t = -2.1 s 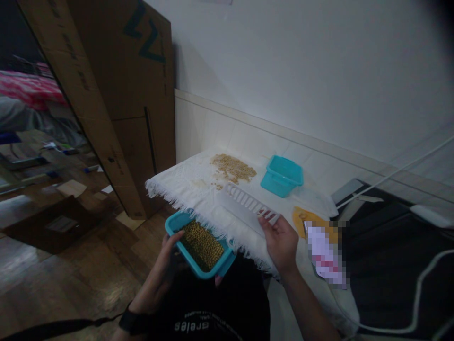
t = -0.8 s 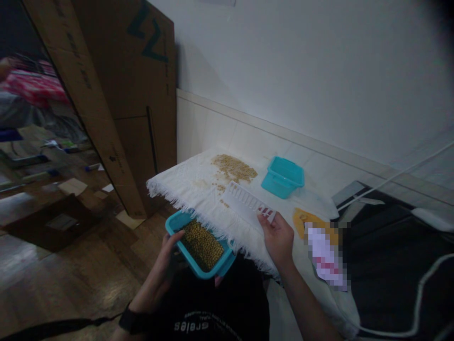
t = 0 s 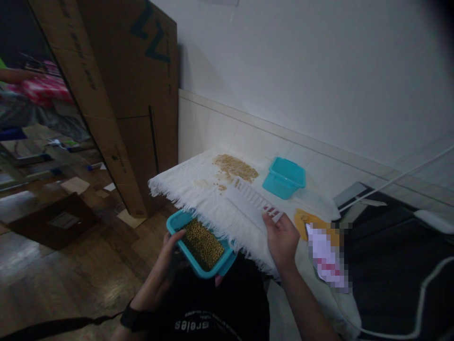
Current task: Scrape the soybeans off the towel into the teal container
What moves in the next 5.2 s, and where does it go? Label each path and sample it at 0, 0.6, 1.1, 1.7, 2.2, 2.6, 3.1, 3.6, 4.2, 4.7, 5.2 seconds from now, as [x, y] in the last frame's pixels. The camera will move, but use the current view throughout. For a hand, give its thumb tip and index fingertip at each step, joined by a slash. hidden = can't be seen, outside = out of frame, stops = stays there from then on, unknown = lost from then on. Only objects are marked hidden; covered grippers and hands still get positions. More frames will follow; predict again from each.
teal container with soybeans: [202, 244] [201, 244] [201, 244] [198, 241] [198, 242] [198, 242] [198, 242] [198, 242] [198, 242] [196, 240] [194, 238]
white slotted plastic scraper: [253, 203] [251, 199] [248, 202] [240, 208] [236, 214] [252, 195] [248, 194] [245, 194] [242, 195] [237, 196] [229, 202]
right hand: [263, 214]/[261, 215] [260, 207]/[260, 212] [257, 208]/[257, 214] [250, 216]/[249, 218] [250, 221]/[248, 221] [261, 202]/[261, 205] [257, 202]/[258, 205] [255, 201]/[255, 204] [252, 202]/[252, 205] [247, 204]/[246, 207] [240, 209]/[240, 212]

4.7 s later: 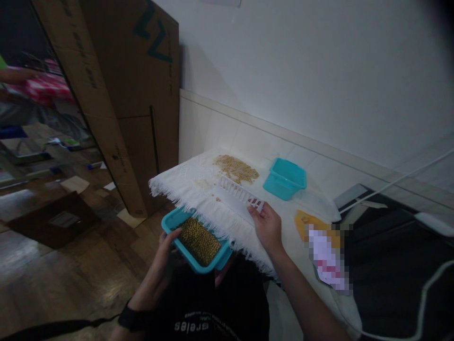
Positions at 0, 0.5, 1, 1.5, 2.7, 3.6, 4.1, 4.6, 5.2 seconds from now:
white slotted plastic scraper: [238, 196] [231, 203] [247, 189] [245, 190] [236, 197] [225, 210] [242, 182] [241, 180] [235, 181]
loose soybeans: [236, 169] [235, 170] [235, 165] [235, 165] [235, 169] [235, 172] [229, 162] [226, 162] [235, 162]
right hand: [248, 205]/[248, 208] [241, 209]/[241, 212] [255, 199]/[254, 200] [253, 194]/[253, 196] [246, 202]/[246, 203] [241, 213]/[241, 211] [250, 186]/[251, 185] [249, 184]/[250, 183] [242, 185]/[243, 183]

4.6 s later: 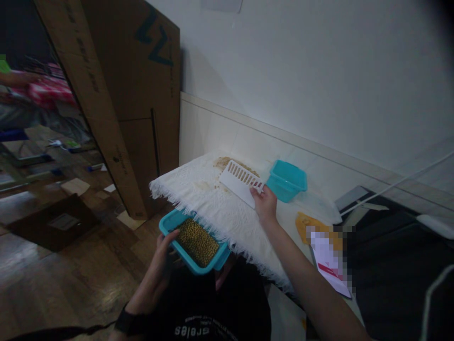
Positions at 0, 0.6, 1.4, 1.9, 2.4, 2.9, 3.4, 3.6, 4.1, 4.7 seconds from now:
teal container with soybeans: [195, 242] [195, 243] [195, 242] [195, 242] [195, 242] [193, 241] [186, 236] [184, 236] [185, 237] [189, 239]
white slotted plastic scraper: [242, 183] [236, 183] [232, 187] [231, 190] [230, 192] [225, 196] [217, 197] [212, 199] [240, 186] [250, 192]
loose soybeans: [226, 164] [236, 165] [236, 167] [235, 169] [235, 170] [235, 171] [235, 172] [235, 173] [222, 162] [222, 162]
left hand: [180, 229]/[176, 230] [179, 229]/[176, 230] [178, 230]/[176, 231] [178, 230]/[176, 230] [179, 230]/[176, 230] [177, 229]/[174, 230] [170, 226]/[168, 227] [169, 225]/[166, 227] [171, 226]/[167, 227] [175, 228]/[172, 229]
right hand: [249, 186]/[251, 185] [243, 187]/[244, 185] [240, 190]/[241, 187] [241, 195]/[242, 190] [241, 196]/[241, 191] [236, 199]/[236, 194] [228, 200]/[228, 196] [223, 203]/[223, 201] [248, 197]/[249, 197] [257, 200]/[260, 203]

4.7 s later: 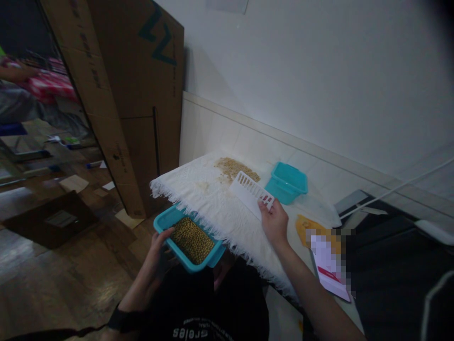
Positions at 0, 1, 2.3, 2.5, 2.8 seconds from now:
white slotted plastic scraper: [251, 193] [219, 176] [213, 173] [209, 170] [222, 168]
right hand: [259, 201]/[261, 205] [226, 189]/[224, 188] [218, 178]/[223, 175] [212, 170]/[218, 169] [227, 168]/[231, 168]

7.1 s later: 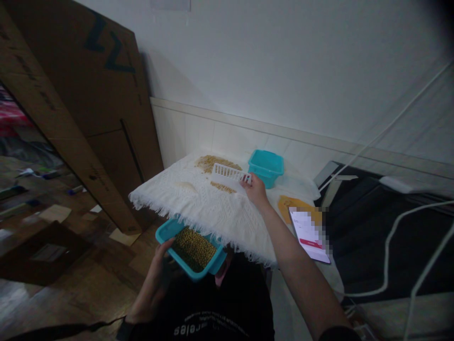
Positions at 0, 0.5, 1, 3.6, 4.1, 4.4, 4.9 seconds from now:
teal container with soybeans: [192, 250] [192, 250] [192, 250] hidden [201, 253] stops
white slotted plastic scraper: [231, 177] [226, 179] [225, 180] [246, 216] [249, 224] [241, 225] [229, 242]
right hand: [239, 181]/[243, 181] [236, 185]/[239, 183] [234, 184]/[237, 183] [255, 226]/[255, 225] [259, 233]/[259, 234] [253, 235]/[249, 233] [245, 249]/[236, 243]

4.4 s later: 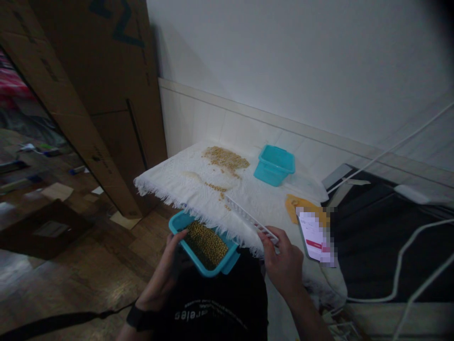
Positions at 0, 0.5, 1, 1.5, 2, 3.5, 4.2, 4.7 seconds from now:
white slotted plastic scraper: [250, 221] [237, 236] [252, 213] [252, 221] [241, 222] [245, 210] [247, 203] [248, 206]
right hand: [262, 231]/[257, 229] [254, 245]/[244, 238] [266, 222]/[264, 221] [265, 230]/[263, 229] [253, 230]/[245, 227] [257, 218]/[258, 217] [258, 209]/[260, 211] [258, 213]/[260, 214]

